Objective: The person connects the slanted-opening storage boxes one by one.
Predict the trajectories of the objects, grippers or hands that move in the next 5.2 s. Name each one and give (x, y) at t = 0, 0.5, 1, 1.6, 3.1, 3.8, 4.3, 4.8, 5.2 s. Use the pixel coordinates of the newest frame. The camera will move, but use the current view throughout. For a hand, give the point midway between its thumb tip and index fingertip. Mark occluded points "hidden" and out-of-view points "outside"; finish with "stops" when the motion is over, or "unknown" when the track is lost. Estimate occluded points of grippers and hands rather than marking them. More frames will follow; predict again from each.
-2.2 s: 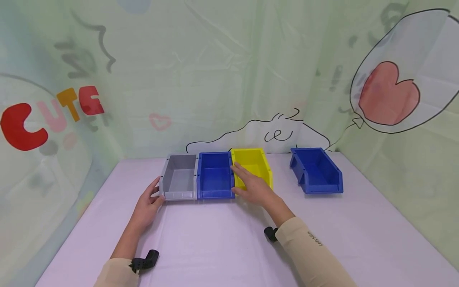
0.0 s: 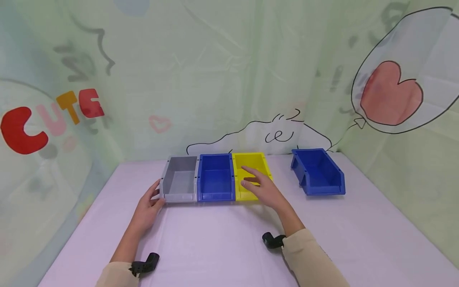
right hand: (252, 174) (257, 169) (270, 164) (285, 159) (339, 152) (358, 168) (353, 172) (347, 171) (347, 169)

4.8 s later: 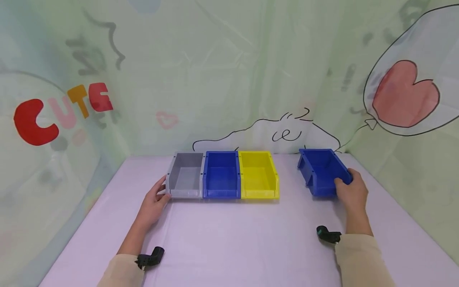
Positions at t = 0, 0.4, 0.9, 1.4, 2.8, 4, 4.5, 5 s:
blue storage box: (325, 173) (324, 172) (324, 172) (324, 173) (321, 162) (302, 162) stops
right hand: (356, 173) (356, 171) (356, 172) (355, 173) (354, 162) (333, 162) stops

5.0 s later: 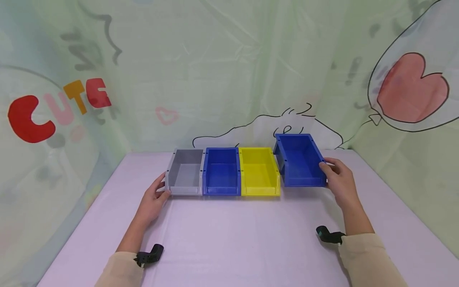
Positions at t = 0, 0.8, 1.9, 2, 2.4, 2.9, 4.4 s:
right hand: (333, 159) (331, 159) (338, 154) (338, 152) (331, 151) (318, 154) (291, 170)

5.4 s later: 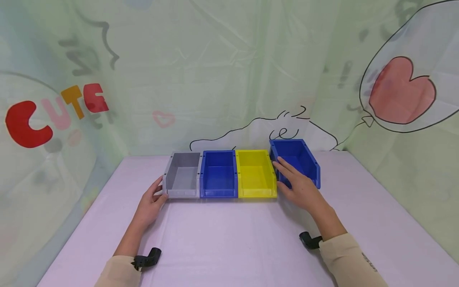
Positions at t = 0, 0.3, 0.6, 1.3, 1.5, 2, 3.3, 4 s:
right hand: (286, 173) (284, 174) (284, 175) (285, 176) (285, 176) (285, 177) (283, 182) (283, 182)

